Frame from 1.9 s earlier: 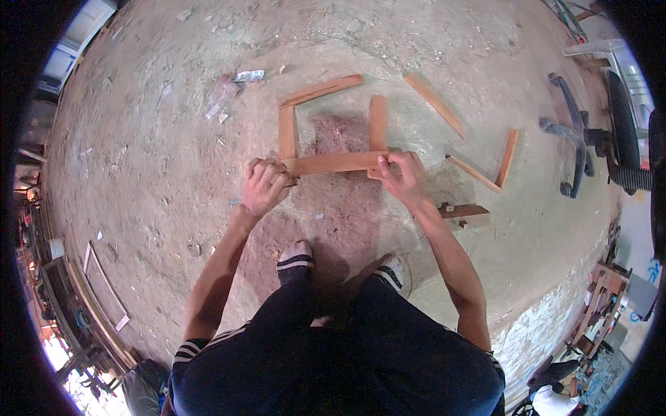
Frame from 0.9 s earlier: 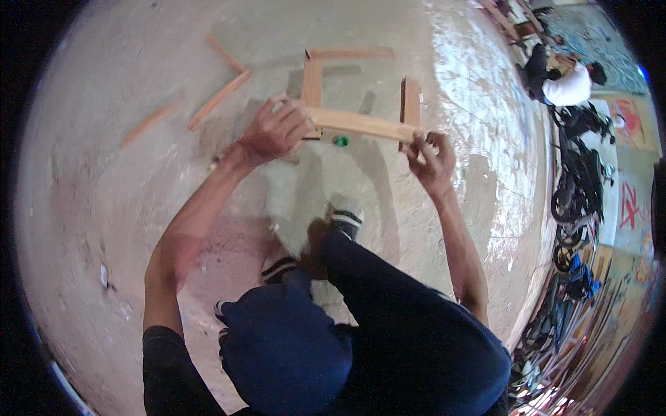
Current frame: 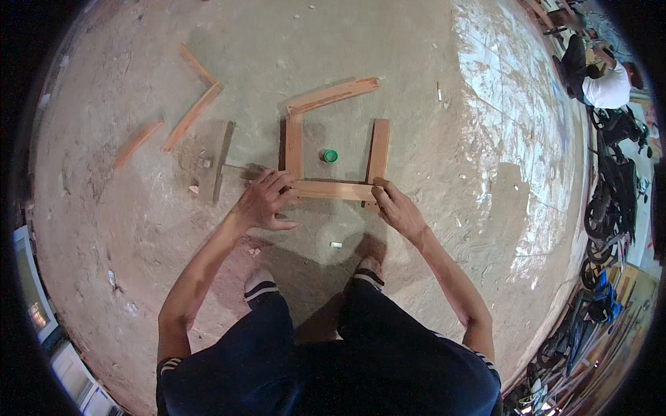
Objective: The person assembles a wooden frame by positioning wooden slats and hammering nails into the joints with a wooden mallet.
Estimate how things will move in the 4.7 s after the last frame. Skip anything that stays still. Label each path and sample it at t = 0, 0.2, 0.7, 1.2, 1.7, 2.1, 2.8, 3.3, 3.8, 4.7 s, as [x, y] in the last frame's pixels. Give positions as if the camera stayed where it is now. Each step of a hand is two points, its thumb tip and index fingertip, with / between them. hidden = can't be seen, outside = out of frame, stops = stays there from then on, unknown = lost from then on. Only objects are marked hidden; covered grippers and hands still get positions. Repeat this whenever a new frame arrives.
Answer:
left hand: [294, 214]/[293, 193] [288, 212]/[284, 183] [293, 201]/[290, 175] [287, 193]/[294, 173] [294, 192]/[298, 173] [298, 177]/[301, 149] [364, 167]/[380, 166] [355, 162]/[364, 163] [355, 194]/[370, 171] [346, 197]/[359, 181]
right hand: [376, 207]/[375, 187] [381, 214]/[385, 186] [381, 186]/[382, 178] [367, 202]/[388, 178] [368, 197]/[392, 183] [366, 198]/[385, 189] [358, 206]/[375, 198] [357, 207]/[373, 201] [367, 211]/[372, 204] [372, 207]/[376, 197]

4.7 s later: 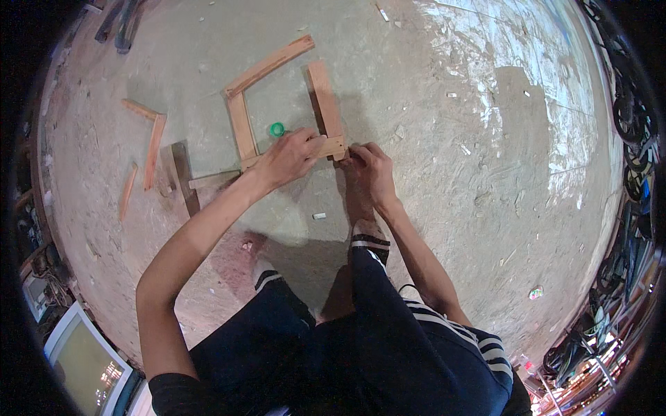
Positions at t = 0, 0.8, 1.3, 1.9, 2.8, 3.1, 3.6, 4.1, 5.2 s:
wooden slat frame: [285, 106] [285, 104] [288, 108] [288, 113] [290, 113] [289, 113] [288, 113] [284, 113] [287, 122]
left hand: [316, 160]/[323, 138] [331, 155]/[331, 136] [336, 158]/[334, 140] [303, 111]/[305, 78] [304, 84]/[314, 82] [311, 84]/[313, 83] [310, 83]/[313, 83] [282, 66]/[285, 46] [296, 79]/[299, 65]
right hand: [351, 160]/[351, 147] [339, 162]/[350, 146] [338, 164]/[350, 146] [339, 159]/[352, 149] [342, 159]/[353, 151] [340, 161]/[352, 152] [340, 160]/[353, 151] [338, 131]/[352, 115] [320, 113]/[335, 104]

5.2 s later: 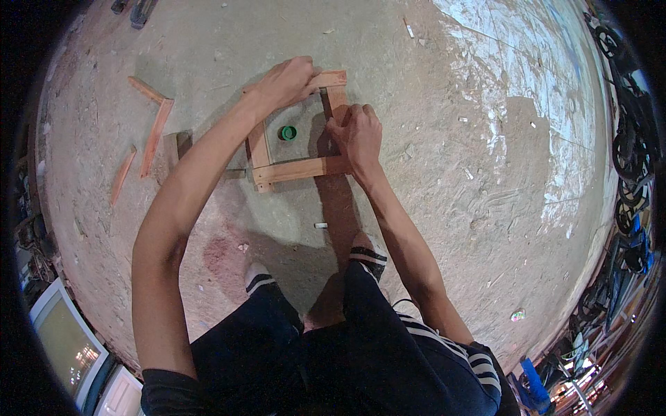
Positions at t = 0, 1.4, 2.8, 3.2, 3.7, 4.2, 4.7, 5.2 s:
wooden mallet: [179, 149] [179, 149] [179, 149] [179, 149] [179, 149] [123, 220] [227, 268] [327, 219]
left hand: [314, 85]/[318, 71] [293, 97]/[304, 63] [267, 184]/[264, 162] [263, 185]/[262, 164] [242, 187]/[231, 164] [193, 194]/[177, 189] [275, 261]/[256, 237] [184, 181]/[176, 169]
right hand: [334, 124]/[349, 117] [341, 123]/[359, 112] [361, 167]/[356, 144] [359, 168]/[355, 145] [370, 164]/[371, 142] [328, 191]/[322, 159] [283, 262]/[286, 248] [338, 221]/[346, 231]

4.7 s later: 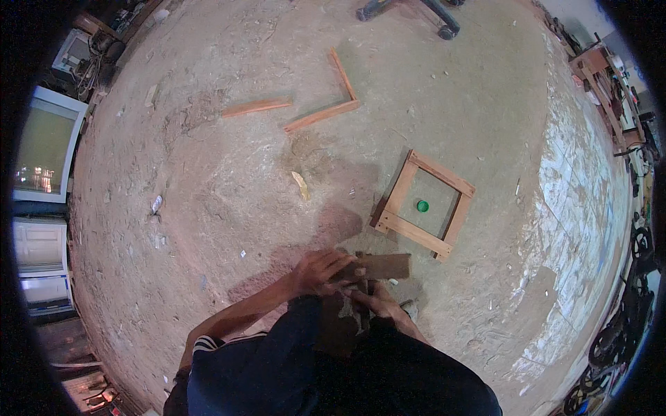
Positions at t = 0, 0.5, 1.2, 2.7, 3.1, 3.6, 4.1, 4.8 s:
wooden mallet: [369, 266] [431, 280] [468, 316] [476, 311] [467, 308] stops
green bottle cap: [423, 206] [423, 206] [423, 206] [423, 206] [423, 206] [419, 206] [330, 159] [310, 162]
small nails: hidden hidden hidden [423, 220] [426, 218] hidden hidden [435, 211]
left hand: [346, 282]/[353, 256] [310, 165]/[310, 150] [298, 143]/[301, 139] [424, 224]/[425, 219] [424, 210]/[425, 207] [421, 208]/[417, 198] [332, 159]/[328, 152] [433, 214]/[433, 210]
right hand: [349, 287]/[349, 278] [407, 284]/[407, 294] [449, 308]/[444, 318] [458, 305]/[453, 312] [450, 303]/[446, 314] stops

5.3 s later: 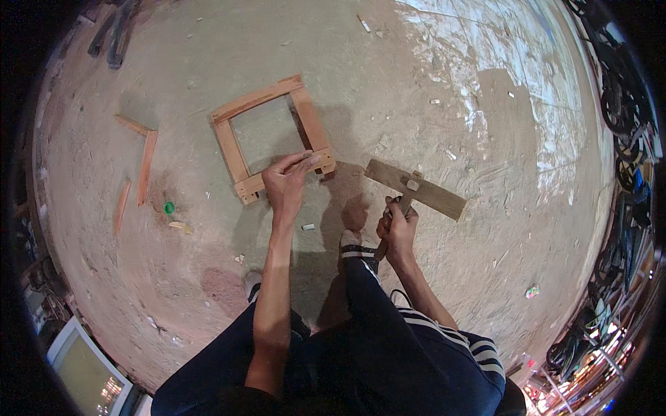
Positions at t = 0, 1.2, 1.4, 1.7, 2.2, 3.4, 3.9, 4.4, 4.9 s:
wooden mallet: [414, 188] [410, 189] [410, 189] [409, 187] [394, 173] [377, 152] [408, 135] [388, 155] [376, 156]
small nails: [316, 155] [323, 162] [325, 161] [329, 161] [329, 158] hidden [333, 154] stops
left hand: [314, 158]/[310, 153] [318, 162]/[320, 156] [319, 162]/[320, 156] [324, 162]/[323, 156] [333, 161]/[329, 158] stops
right hand: [388, 199]/[391, 210] [384, 200]/[382, 206] [384, 199]/[383, 207] [388, 199]/[387, 205] [389, 194]/[384, 201] [386, 175]/[370, 184] [406, 163]/[402, 169] [386, 194]/[391, 175] [372, 196]/[375, 178]

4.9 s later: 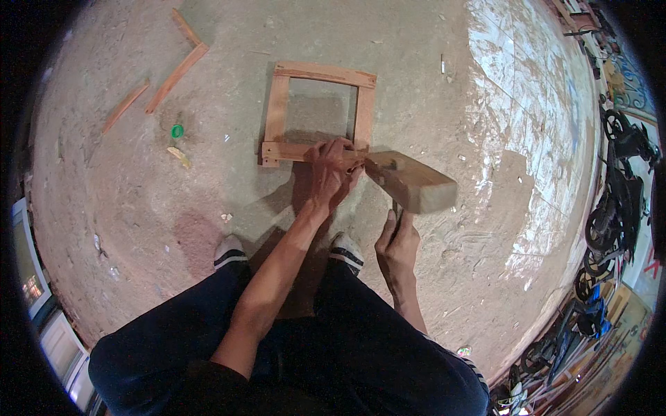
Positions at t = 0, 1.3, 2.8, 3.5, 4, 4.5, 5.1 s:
wooden mallet: [410, 182] [428, 194] [410, 180] [416, 187] [416, 189] [403, 183] [425, 195]
right hand: [390, 214]/[400, 200] [399, 221]/[406, 209] [385, 214]/[392, 206] [390, 216]/[396, 208] [390, 220]/[397, 210] [382, 219]/[387, 208] [396, 223]/[404, 215]

